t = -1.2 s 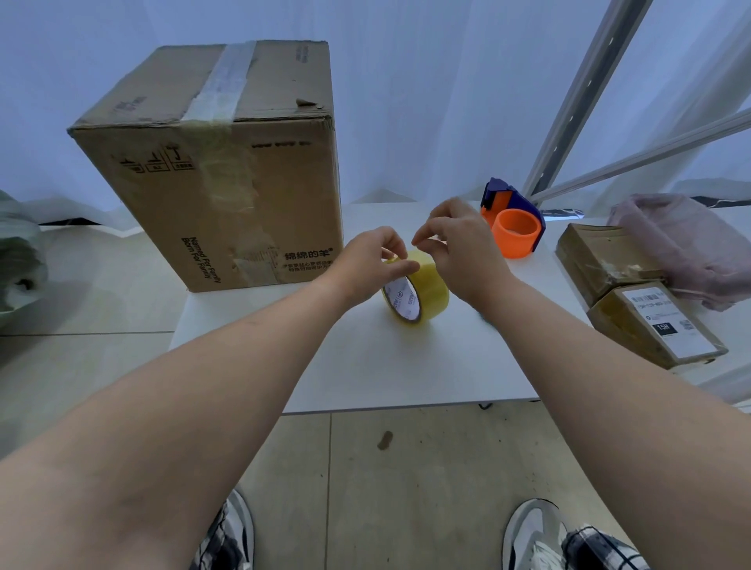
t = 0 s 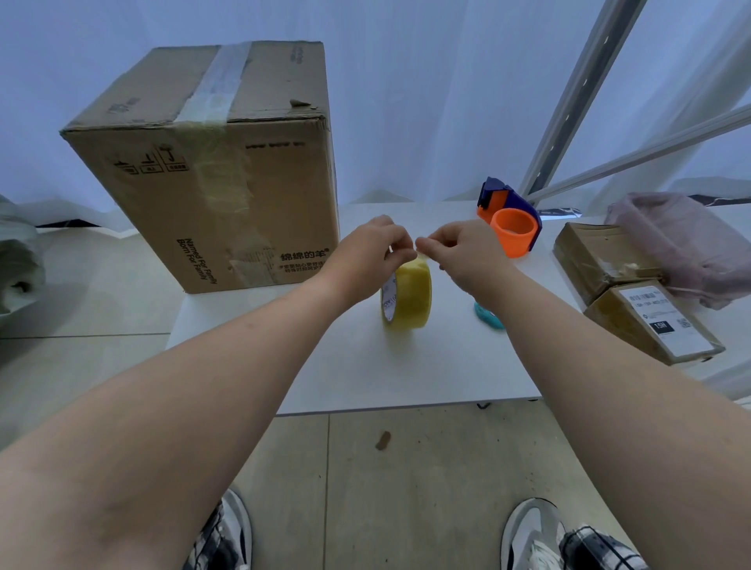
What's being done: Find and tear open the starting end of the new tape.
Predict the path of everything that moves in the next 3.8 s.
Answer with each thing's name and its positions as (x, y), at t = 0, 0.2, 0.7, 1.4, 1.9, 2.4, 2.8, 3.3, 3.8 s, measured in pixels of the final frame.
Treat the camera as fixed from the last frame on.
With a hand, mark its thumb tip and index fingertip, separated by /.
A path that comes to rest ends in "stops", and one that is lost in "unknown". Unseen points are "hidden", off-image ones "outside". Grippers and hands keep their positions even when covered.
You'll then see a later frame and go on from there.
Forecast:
yellowish packing tape roll: (406, 293) (406, 289) (417, 298) (421, 302) (422, 288) (393, 260) (400, 260) (400, 230) (392, 219)
small teal box cutter: (488, 315) (488, 315) (488, 315) (488, 315) (488, 315) (488, 315) (487, 309) (467, 246) (456, 234)
left hand: (414, 246)/(410, 249) (413, 246)/(408, 248) (416, 251)/(411, 251) (422, 252)/(420, 261) (427, 282)/(415, 283) (403, 271)/(400, 264) (414, 271)/(408, 262) (394, 252)/(399, 241) (408, 238)/(403, 216)
right hand: (419, 237)/(420, 247) (415, 247)/(414, 249) (428, 253)/(420, 260) (416, 261)/(416, 255) (435, 247)/(433, 249) (471, 263)/(475, 252) (486, 316)/(487, 297) (457, 256)/(469, 248) (453, 247)/(464, 225)

